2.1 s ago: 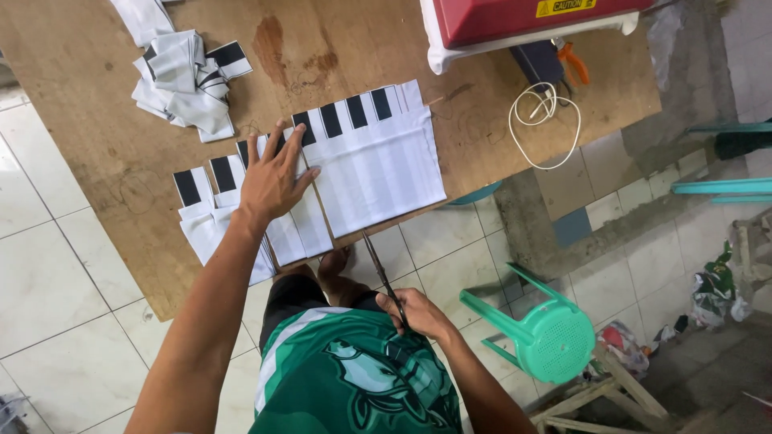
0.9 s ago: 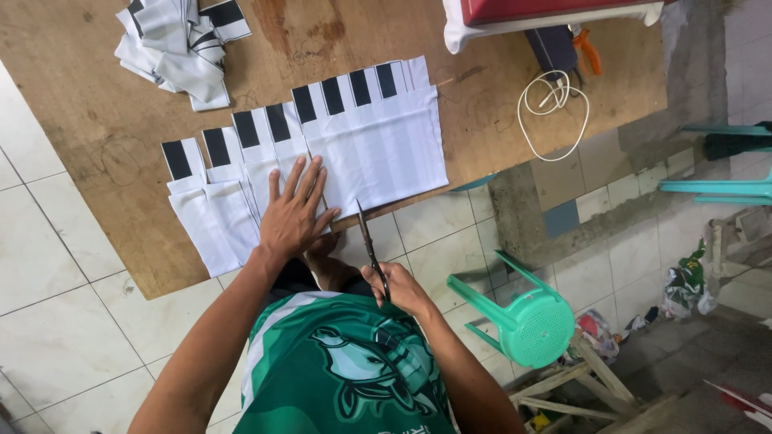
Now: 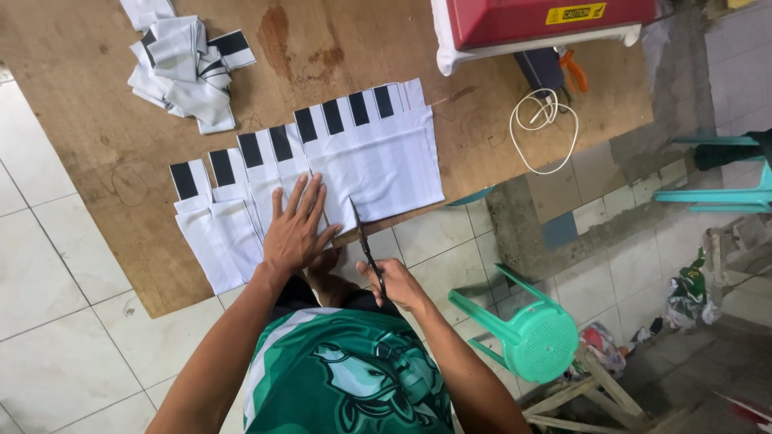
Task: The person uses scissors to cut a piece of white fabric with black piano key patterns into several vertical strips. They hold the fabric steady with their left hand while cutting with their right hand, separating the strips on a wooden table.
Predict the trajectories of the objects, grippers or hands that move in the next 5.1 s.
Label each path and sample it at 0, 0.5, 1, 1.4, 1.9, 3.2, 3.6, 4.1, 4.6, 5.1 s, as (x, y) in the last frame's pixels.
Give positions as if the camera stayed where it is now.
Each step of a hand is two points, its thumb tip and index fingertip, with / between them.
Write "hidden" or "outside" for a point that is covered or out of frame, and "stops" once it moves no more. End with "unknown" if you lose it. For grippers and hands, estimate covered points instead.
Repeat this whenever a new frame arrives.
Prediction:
black metal scissors: (367, 251) (359, 230) (357, 220) (356, 211) (351, 193) (393, 266) (414, 273) (428, 245) (417, 268) (446, 160)
white fabric strip with black rectangle: hidden hidden hidden hidden (323, 173) (322, 177) (343, 187) stops
left hand: (342, 227)/(326, 187) (341, 227)/(325, 188) (342, 226)/(324, 187) (342, 227)/(324, 188) (342, 227)/(324, 186) (332, 234)/(327, 187) (363, 192)/(360, 162) (359, 156)/(343, 109) (332, 135)/(330, 118) (341, 133)/(334, 125)
right hand: (352, 262)/(370, 286) (345, 239)/(364, 265) (339, 231)/(361, 255) (340, 219)/(359, 246) (335, 197)/(355, 226) (380, 277)/(393, 303) (406, 285)/(414, 309) (419, 257)/(425, 282) (407, 282)/(424, 305) (429, 186)/(443, 195)

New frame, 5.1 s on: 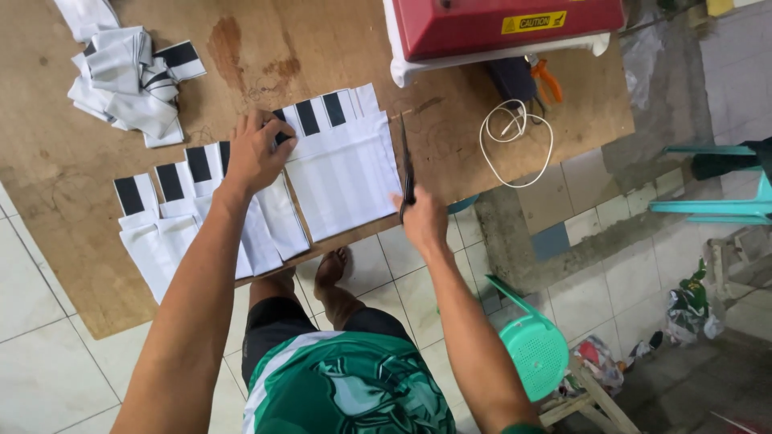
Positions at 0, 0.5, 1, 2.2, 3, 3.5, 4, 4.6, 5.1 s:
black metal scissors: (408, 172) (372, 90) (372, 88) (373, 89) (372, 90) (372, 90) (372, 88) (365, 96) (381, 273)
left hand: (296, 144)/(290, 136) (291, 142)/(289, 136) (292, 142)/(285, 139) (290, 147)/(283, 141) (290, 147)/(282, 142) (290, 150)/(283, 142) (291, 147)/(282, 140) (296, 158)/(282, 143) (309, 222)/(302, 197)
right hand: (389, 199)/(406, 209) (384, 117)/(389, 122) (383, 118)/(389, 125) (377, 118)/(387, 125) (375, 117)/(387, 125) (376, 116)/(388, 124) (370, 119)/(385, 124) (363, 135)/(388, 129) (373, 291)/(379, 310)

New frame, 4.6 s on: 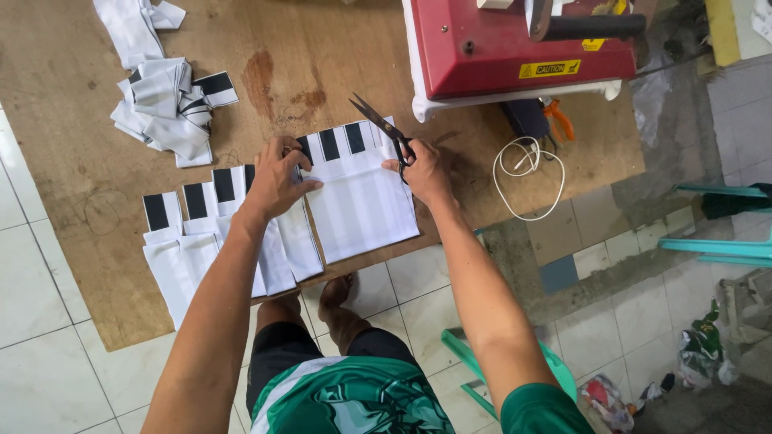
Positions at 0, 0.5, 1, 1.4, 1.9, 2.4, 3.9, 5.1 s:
black metal scissors: (387, 129) (394, 302) (368, 302) (385, 288) (361, 292) (360, 288) (347, 256) (340, 227)
left hand: (319, 185)/(306, 170) (327, 247)/(322, 223) (335, 257)/(325, 226) stops
right hand: (383, 166)/(407, 160) (386, 319)/(391, 338) (356, 313)/(367, 338) (373, 296)/(371, 321) (347, 304)/(355, 325) (349, 299)/(361, 323) (332, 266)/(350, 297) (325, 234)/(344, 264)

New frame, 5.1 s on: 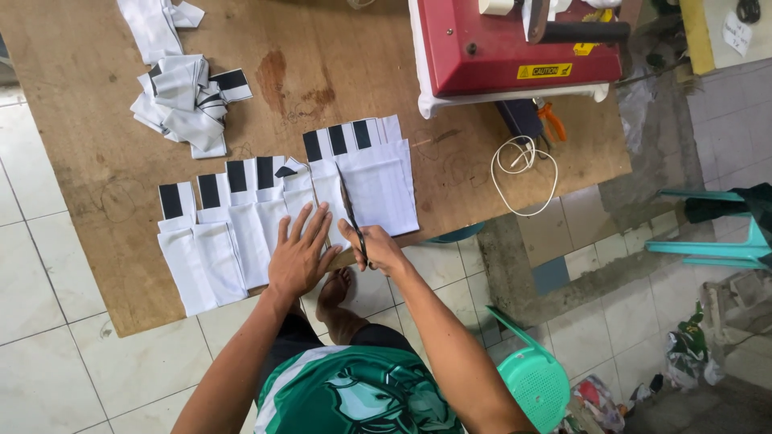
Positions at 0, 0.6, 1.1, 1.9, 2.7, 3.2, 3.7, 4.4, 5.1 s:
black metal scissors: (351, 217) (344, 196) (339, 174) (407, 299) (395, 281) (394, 282) (392, 273) (389, 261) (388, 241)
left hand: (342, 249)/(332, 216) (341, 248)/(331, 215) (342, 248)/(333, 216) (362, 236)/(355, 202) stops
right hand: (337, 222)/(354, 252) (330, 201)/(347, 232) (322, 177)/(341, 207) (399, 306)/(410, 337) (384, 288)/(393, 313) (381, 289)/(390, 314) (380, 284)/(395, 307) (376, 271)/(390, 298) (373, 250)/(388, 278)

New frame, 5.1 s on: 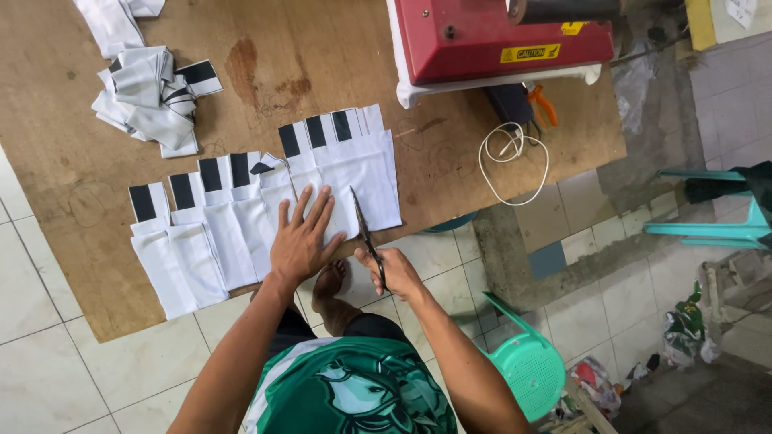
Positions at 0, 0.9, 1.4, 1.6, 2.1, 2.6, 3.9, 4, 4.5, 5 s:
black metal scissors: (367, 239) (362, 218) (358, 205) (355, 200) (349, 176) (343, 159) (402, 278) stops
left hand: (345, 234)/(333, 198) (345, 233)/(333, 197) (345, 233)/(332, 197) (345, 233)/(332, 197) (345, 233)/(332, 196) (345, 235)/(332, 198) (363, 206)/(357, 180) (346, 179)/(346, 165) (340, 162)/(336, 156) (346, 159)/(340, 159)
right hand: (351, 249)/(369, 277) (345, 225)/(364, 254) (342, 207)/(359, 238) (339, 207)/(359, 235) (333, 177)/(349, 211) (327, 161)/(345, 194) (390, 284)/(397, 312) stops

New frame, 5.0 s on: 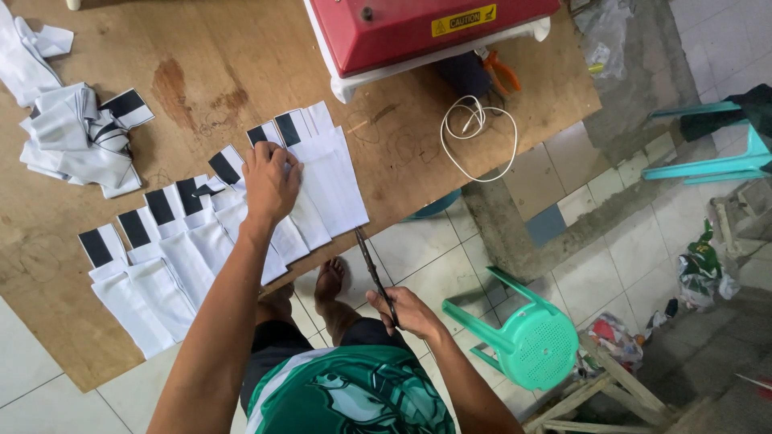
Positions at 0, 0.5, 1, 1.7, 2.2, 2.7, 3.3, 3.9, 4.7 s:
black metal scissors: (375, 278) (375, 275) (363, 266) (364, 263) (359, 251) (354, 241) (344, 223) (339, 208) (336, 194)
left hand: (298, 166)/(292, 167) (326, 212)/(313, 185) (331, 222)/(312, 190) stops
right hand: (363, 292)/(380, 315) (368, 281)/(377, 310) (351, 276)/(366, 302) (352, 278)/(372, 300) (345, 265)/(366, 287) (342, 255)/(362, 276) (328, 233)/(350, 259) (322, 219)/(347, 245) (320, 203)/(345, 228)

